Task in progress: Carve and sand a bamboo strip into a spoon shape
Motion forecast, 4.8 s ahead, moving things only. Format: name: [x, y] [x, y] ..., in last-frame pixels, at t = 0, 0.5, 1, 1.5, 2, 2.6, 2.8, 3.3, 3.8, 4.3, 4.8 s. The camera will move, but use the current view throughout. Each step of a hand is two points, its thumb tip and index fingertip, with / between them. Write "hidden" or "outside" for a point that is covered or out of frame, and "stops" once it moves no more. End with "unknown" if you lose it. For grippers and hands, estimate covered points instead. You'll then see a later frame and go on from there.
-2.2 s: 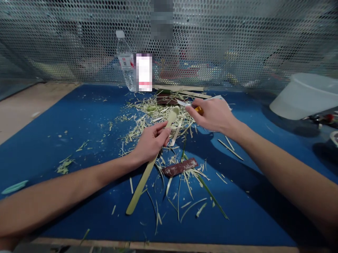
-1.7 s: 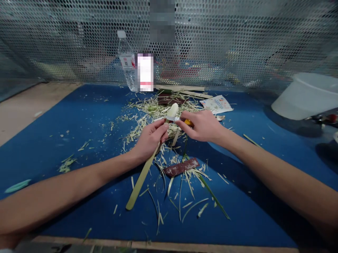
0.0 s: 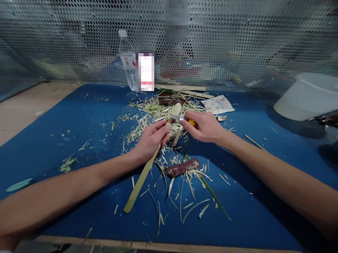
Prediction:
yellow utility knife: [190, 122] [190, 120] [188, 124] [187, 126] [196, 116] [183, 127] [184, 126] [192, 114] [183, 127] stops
left hand: [173, 126]/[179, 125] [174, 124]/[179, 124] [173, 127]/[174, 128] [173, 124]/[175, 125] [173, 126]/[176, 124] [171, 125]/[172, 127] [172, 125]/[171, 130] [171, 125]/[174, 126] [171, 125]/[170, 130] [172, 125]/[173, 128] [172, 125]/[171, 132]
right hand: [180, 123]/[185, 125] [181, 121]/[186, 120] [179, 125]/[181, 122] [179, 127]/[179, 123] [188, 114]/[189, 115] [177, 128]/[175, 123] [177, 126]/[176, 121] [187, 113]/[186, 112] [177, 127]/[176, 123] stops

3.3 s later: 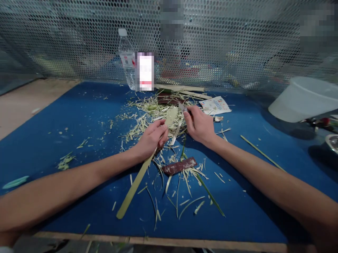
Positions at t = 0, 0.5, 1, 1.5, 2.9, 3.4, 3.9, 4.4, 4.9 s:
yellow utility knife: [189, 115] [181, 127] stops
left hand: [169, 125]/[172, 126] [169, 124]/[168, 129] [170, 125]/[171, 127] [170, 124]/[169, 131] [165, 121]/[166, 124] [166, 121]/[166, 124] [167, 123]/[169, 120] [168, 122]/[169, 119] [167, 123]/[170, 117]
right hand: [185, 114]/[184, 112] [175, 127]/[174, 123] stops

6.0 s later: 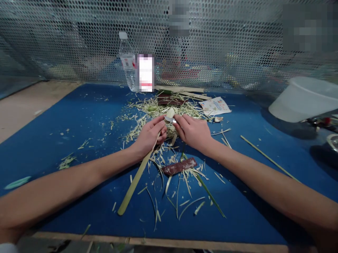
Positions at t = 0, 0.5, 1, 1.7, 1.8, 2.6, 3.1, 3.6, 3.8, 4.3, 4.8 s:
yellow utility knife: [180, 124] [184, 117] [180, 125] [180, 121] [180, 120] [179, 125] [180, 125] [188, 116] [182, 124] [189, 115] [189, 115]
right hand: [175, 124]/[174, 118] [179, 119]/[179, 113] [174, 125]/[174, 121] [174, 121]/[174, 115] [175, 120]/[174, 114] [172, 126]/[171, 121] [174, 125]/[172, 120] [183, 115]/[181, 112] [176, 124]/[174, 120] [183, 114]/[182, 110] [184, 114]/[183, 111]

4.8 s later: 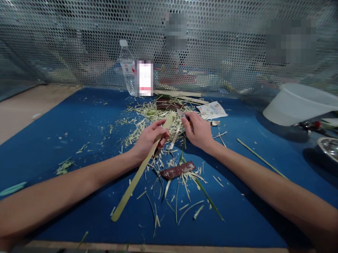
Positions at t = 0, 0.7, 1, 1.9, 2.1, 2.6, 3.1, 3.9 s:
flat green bamboo strip: [143, 167] [144, 164] [142, 165] [148, 144] [147, 145] [147, 147] [145, 148] [144, 163]
yellow utility knife: [187, 119] [182, 126] [186, 120] [198, 104] [203, 97] [200, 105] [191, 116] [178, 128]
left hand: [168, 129]/[169, 121] [165, 126]/[168, 121] [166, 124]/[169, 123] [170, 101]/[180, 92] [172, 102]/[182, 94] [172, 104]/[181, 96] [170, 100]/[181, 103] [166, 124]/[170, 128]
right hand: [183, 119]/[182, 115] [178, 128]/[175, 123] [181, 120]/[178, 118] [193, 104]/[198, 118] [202, 96]/[197, 108] [195, 101]/[203, 117] [187, 117]/[188, 126] [173, 127]/[171, 126]

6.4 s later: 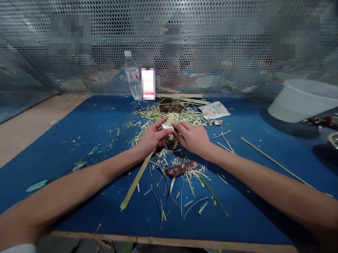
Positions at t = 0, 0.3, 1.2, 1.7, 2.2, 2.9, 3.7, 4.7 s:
yellow utility knife: [178, 131] [180, 129] [183, 126] [179, 130] [181, 126] [183, 127] [188, 122] [182, 135]
right hand: [173, 132]/[173, 128] [174, 129]/[175, 124] [177, 126]/[176, 121] [173, 131]/[172, 125] [177, 125]/[176, 119] [176, 126]/[175, 121] [182, 120]/[181, 117] [175, 135]/[172, 130]

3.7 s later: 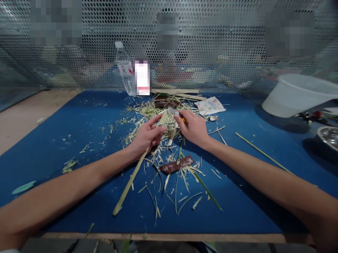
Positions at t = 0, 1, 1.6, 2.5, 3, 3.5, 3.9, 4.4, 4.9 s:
yellow utility knife: [183, 119] [177, 131] [178, 124] [180, 122] [183, 119] stops
right hand: [176, 117]/[175, 113] [169, 132]/[166, 127] [171, 124]/[170, 119] [172, 121]/[172, 118] [175, 117]/[175, 116] [176, 117]/[175, 116] [176, 118]/[175, 115] [174, 122]/[173, 119] [174, 120]/[173, 118]

